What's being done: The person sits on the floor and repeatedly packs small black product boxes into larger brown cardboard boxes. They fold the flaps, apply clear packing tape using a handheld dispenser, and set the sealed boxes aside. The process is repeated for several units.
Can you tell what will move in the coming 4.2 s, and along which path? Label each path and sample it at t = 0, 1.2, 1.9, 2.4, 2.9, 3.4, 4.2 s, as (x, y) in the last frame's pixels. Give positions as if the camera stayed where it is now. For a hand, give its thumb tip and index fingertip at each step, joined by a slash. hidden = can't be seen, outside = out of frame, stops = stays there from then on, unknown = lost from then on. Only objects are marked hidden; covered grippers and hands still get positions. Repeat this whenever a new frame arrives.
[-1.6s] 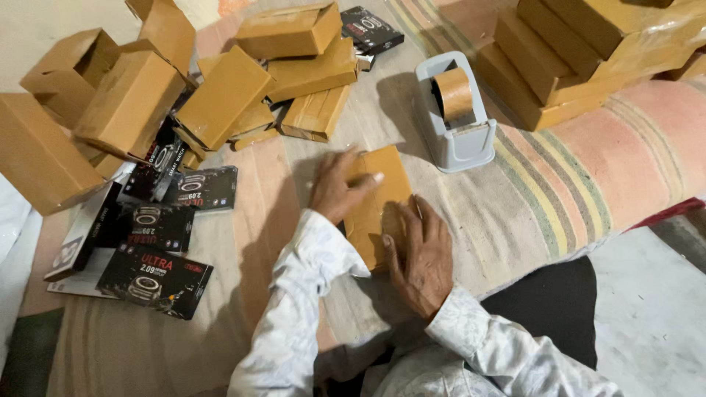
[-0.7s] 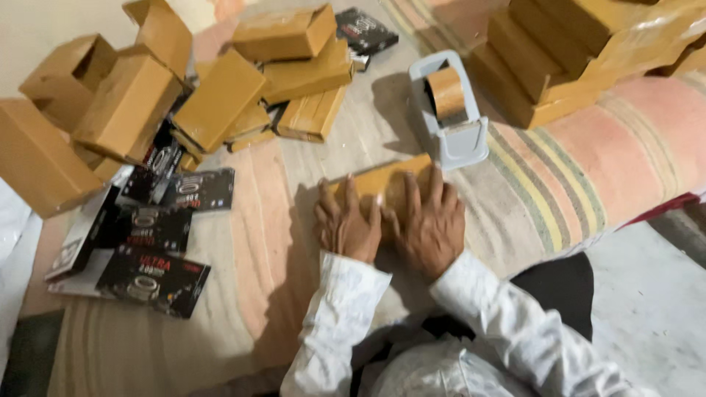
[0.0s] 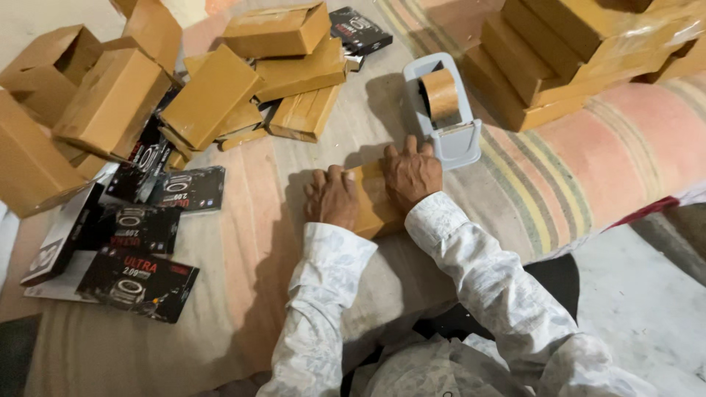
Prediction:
brown cardboard shipping box: (373, 197) (374, 201) (413, 213) outside outside stops
brown cardboard shipping box: (276, 31) (276, 31) (276, 31) (276, 31) (276, 31) (276, 31) (308, 67)
left hand: (351, 171)/(341, 171) (348, 187)/(339, 168) (309, 212)/(329, 208) (331, 205)/(331, 205) (332, 210)/(331, 207) (317, 140)/(307, 128) (319, 97)/(317, 69)
right hand: (383, 159)/(394, 154) (372, 216)/(389, 153) (459, 289)/(457, 203) (570, 43)/outside (502, 120)/(544, 80) (359, 185)/(353, 162) (380, 152)/(386, 134)

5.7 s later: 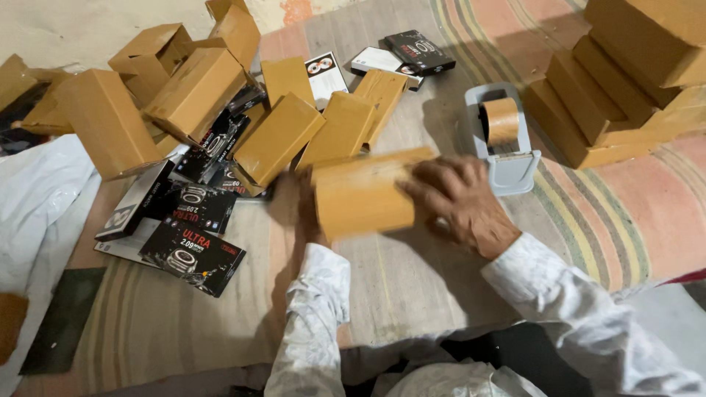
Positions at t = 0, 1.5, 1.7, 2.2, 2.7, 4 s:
brown cardboard shipping box: (370, 194) (407, 237) (406, 242) (412, 236) (415, 229) (410, 213)
left hand: (318, 179)/(321, 176) (393, 242)/(359, 197) (387, 233)/(363, 195) (394, 233)/(346, 164) (391, 224)/(340, 169) (238, 250)/(191, 242)
right hand: (424, 229)/(408, 187) (457, 255)/(457, 255) (425, 263)/(421, 243) (449, 246)/(425, 192) (426, 179)/(469, 123) (450, 186)/(439, 152)

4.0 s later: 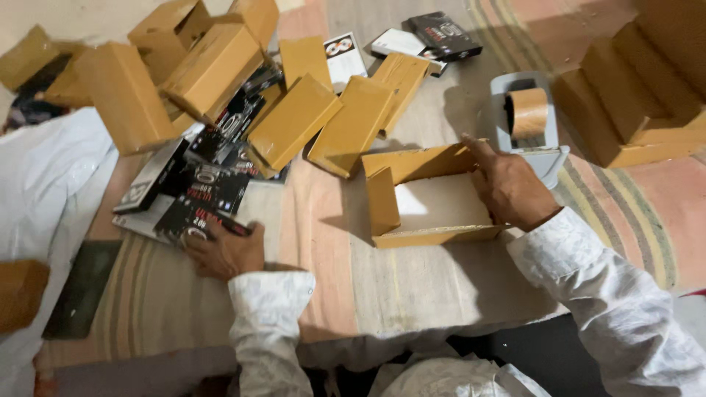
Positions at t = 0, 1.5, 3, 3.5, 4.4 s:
black ULTRA smartwatch box: (202, 228) (473, 199) (420, 199) stops
left hand: (253, 225)/(208, 214) (466, 222)/(485, 163) (387, 213)/(365, 178) (369, 202)/(367, 172) (391, 174)/(389, 146)
right hand: (475, 172)/(466, 135) (508, 175)/(495, 162) (476, 239)/(475, 209) (471, 241)/(472, 165) (476, 252)/(466, 193)

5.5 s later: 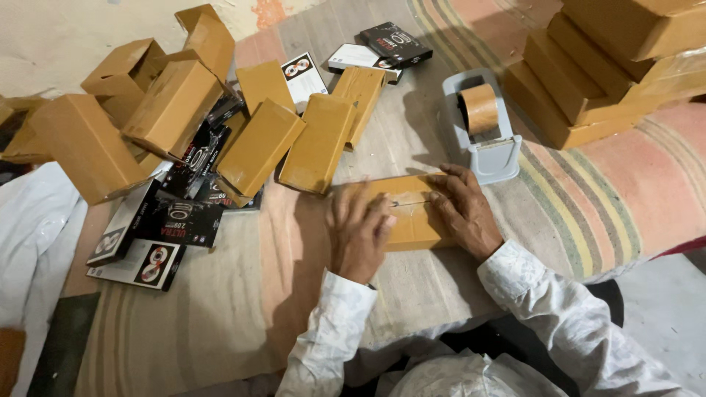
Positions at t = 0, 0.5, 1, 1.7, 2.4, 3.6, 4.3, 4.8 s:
brown cardboard shipping box: (399, 213) (400, 194) (399, 193) (398, 198) (394, 202) (418, 224) stops
strip of clear packing tape: hidden hidden (480, 130) (490, 159) (491, 202) (409, 220) (416, 217) (416, 217)
left hand: (394, 218)/(383, 194) (470, 197)/(415, 157) (477, 162)/(426, 143) (474, 173)/(431, 146) (401, 212)/(389, 185) (405, 235)/(380, 192) (411, 258)/(373, 191) (399, 271)/(338, 208)
right hand: (437, 195)/(431, 176) (508, 126)/(525, 111) (485, 118)/(507, 98) (494, 167)/(503, 163) (506, 202)/(500, 205) (403, 213)/(385, 168) (421, 195)/(433, 151) (336, 262)/(345, 204)

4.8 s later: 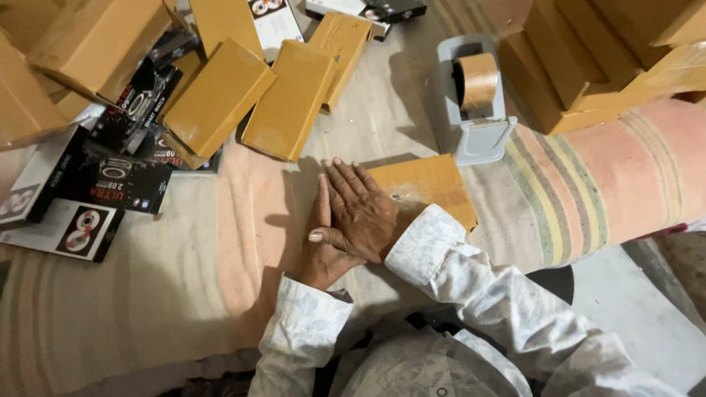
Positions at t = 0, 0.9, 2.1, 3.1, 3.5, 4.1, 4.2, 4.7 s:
brown cardboard shipping box: (406, 204) (408, 203) (404, 214) (386, 192) (385, 186) (379, 180) stops
left hand: (382, 254)/(319, 178) (379, 255)/(330, 180) (373, 241)/(344, 168) (376, 226)/(360, 167) (377, 235)/(357, 172) (377, 181)/(351, 144) (374, 171)/(351, 142) (363, 159)/(353, 148)
right hand: (314, 240)/(327, 173) (325, 214)/(340, 162) (389, 232)/(381, 174) (393, 245)/(396, 154) (404, 230)/(396, 154) (391, 184)/(416, 139) (383, 179)/(404, 138) (379, 184)/(402, 138)

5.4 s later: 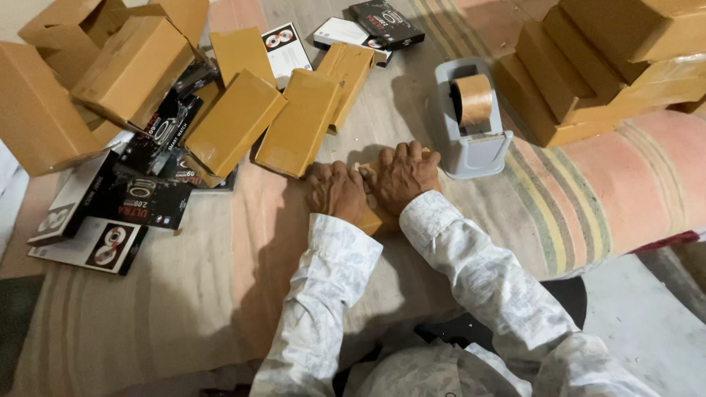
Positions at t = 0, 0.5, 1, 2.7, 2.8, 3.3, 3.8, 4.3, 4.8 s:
flat brown cardboard box: (297, 122) (297, 122) (297, 122) (297, 122) (297, 122) (362, 182) (372, 196) stops
flat brown cardboard box: (234, 124) (234, 124) (234, 124) (234, 124) (234, 124) (234, 124) (234, 124) (288, 115) (366, 118)
left hand: (354, 168)/(342, 174) (357, 168)/(342, 174) (345, 171)/(342, 177) (334, 189)/(328, 179) (328, 179)/(303, 160) (352, 234)/(331, 182) (289, 181)/(254, 158) (294, 165)/(255, 104) (371, 151)/(339, 106)
right hand: (367, 173)/(391, 164) (367, 172)/(387, 162) (398, 237)/(383, 169) (583, 139)/(595, 108) (477, 187)/(478, 167) (422, 223)/(428, 193) (424, 190)/(435, 170) (418, 192)/(430, 173) (418, 195)/(429, 175)

